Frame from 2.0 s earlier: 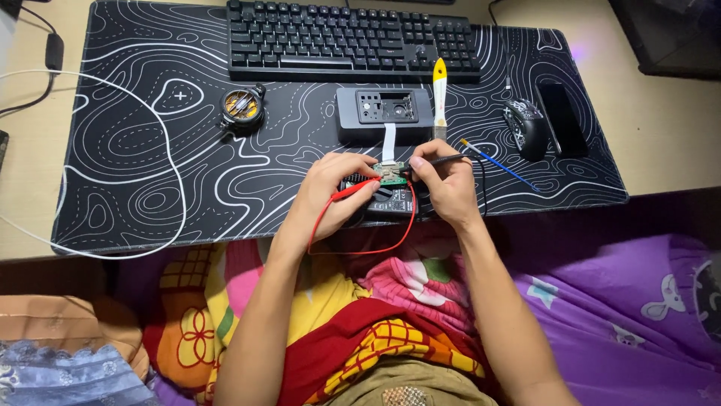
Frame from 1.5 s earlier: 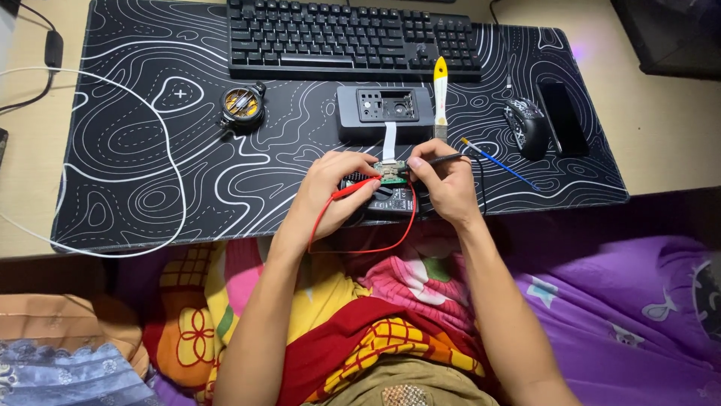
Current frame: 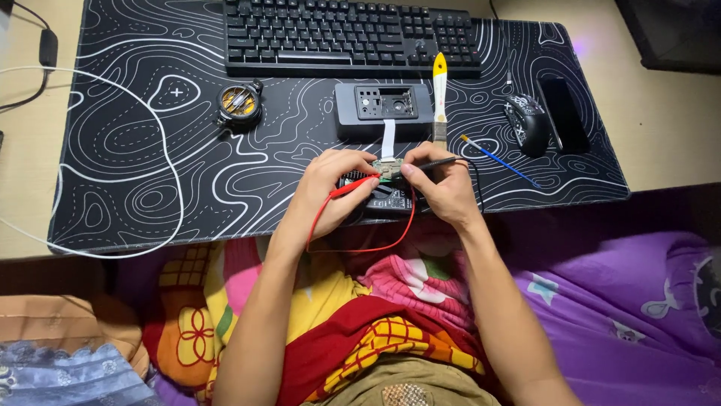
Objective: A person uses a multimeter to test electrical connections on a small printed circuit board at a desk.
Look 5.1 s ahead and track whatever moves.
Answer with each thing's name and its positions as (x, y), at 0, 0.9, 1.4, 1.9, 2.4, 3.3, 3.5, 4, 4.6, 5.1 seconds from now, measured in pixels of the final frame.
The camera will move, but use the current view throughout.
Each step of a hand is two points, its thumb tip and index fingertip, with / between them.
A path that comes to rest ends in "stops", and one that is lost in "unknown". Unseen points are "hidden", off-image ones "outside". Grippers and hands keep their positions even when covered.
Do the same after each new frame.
red multimeter probe: (351, 186) (349, 184) (348, 183) (349, 184) (350, 185) (337, 181) (344, 184) (348, 190) stops
black multimeter probe: (433, 165) (439, 180) (428, 188) (421, 192) (419, 193) (436, 182) (437, 182) (435, 187) (436, 180) (430, 176)
left hand: (375, 182)/(376, 175) (373, 180)/(374, 173) (373, 179)/(374, 174) (373, 178)/(373, 173) (373, 178)/(371, 176) (364, 169)/(365, 168) (367, 177)/(369, 174) (372, 185)/(375, 181) stops
right hand: (401, 166)/(403, 167) (405, 175)/(405, 172) (401, 182)/(399, 171) (394, 187)/(393, 172) (394, 186)/(393, 173) (409, 170)/(406, 161) (410, 170)/(407, 162) (405, 175)/(402, 170) (405, 173)/(400, 168) (401, 182)/(405, 158)

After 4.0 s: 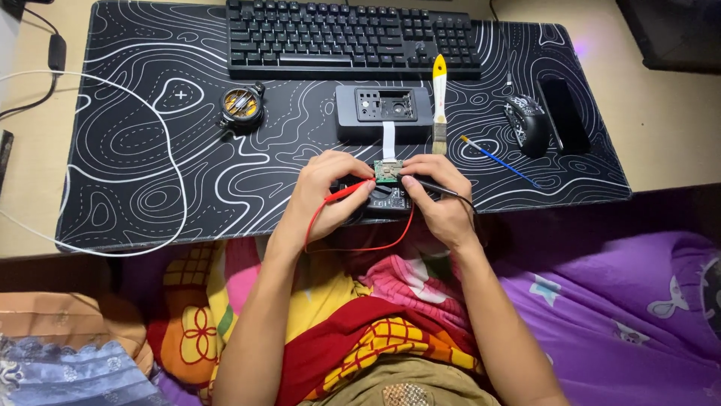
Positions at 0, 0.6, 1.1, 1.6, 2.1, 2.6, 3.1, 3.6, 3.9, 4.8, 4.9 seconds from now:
black multimeter probe: (434, 187) (434, 181) (429, 176) (423, 168) (431, 167) (428, 174) (433, 174) (453, 165) (445, 166) stops
left hand: (371, 185)/(374, 181) (369, 183)/(371, 181) (371, 186)/(370, 181) (371, 183)/(369, 179) (377, 173)/(377, 169) (378, 174)/(380, 169) (382, 180)/(384, 174) stops
right hand: (404, 175)/(401, 171) (404, 173)/(399, 169) (400, 182)/(404, 159) (386, 207)/(393, 139) (387, 206)/(403, 137) (393, 200)/(400, 154) (403, 183)/(404, 160) (440, 154)/(420, 139) (421, 166)/(415, 154) (416, 169)/(409, 159) (417, 169)/(409, 158)

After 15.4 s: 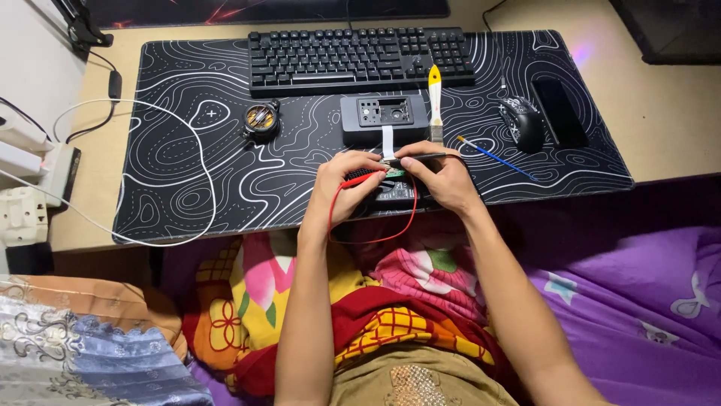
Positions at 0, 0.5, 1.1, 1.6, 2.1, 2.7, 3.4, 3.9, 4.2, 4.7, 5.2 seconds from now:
black multimeter probe: (424, 156) (427, 156) (432, 154) (434, 155) (431, 163) (417, 189) (420, 186) (421, 185) (413, 191) (405, 192) (416, 191)
right hand: (401, 159)/(394, 154) (404, 157)/(397, 152) (409, 155)/(403, 152) (410, 155)/(405, 155) (407, 165)/(405, 161) (401, 179)/(401, 170) (404, 175)/(403, 168) (404, 175)/(403, 167) (399, 177)/(399, 170) (394, 180)/(396, 174) (402, 181)/(404, 172)

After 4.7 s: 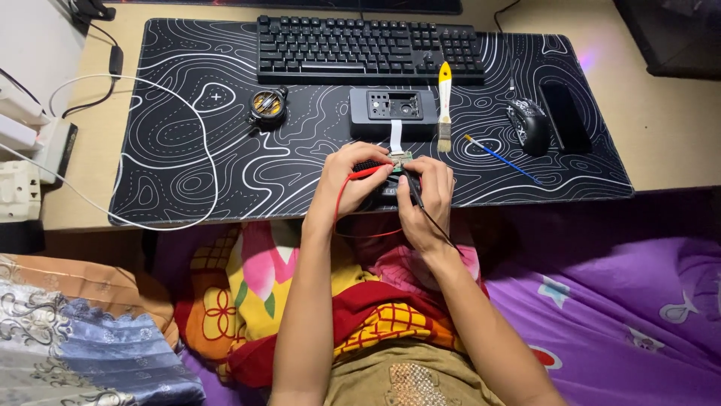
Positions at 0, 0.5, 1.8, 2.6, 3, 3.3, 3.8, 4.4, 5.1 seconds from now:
black multimeter probe: (413, 188) (424, 188) (450, 162) (449, 176) (422, 168) (433, 169) (433, 170) (449, 166) (448, 160)
right hand: (403, 175)/(406, 169) (411, 177)/(413, 168) (428, 156)/(420, 155) (429, 176)/(429, 154) (391, 201)/(396, 147) (397, 186)/(402, 145) (407, 175)/(403, 152) (421, 164)/(427, 133) (428, 157)/(419, 149)

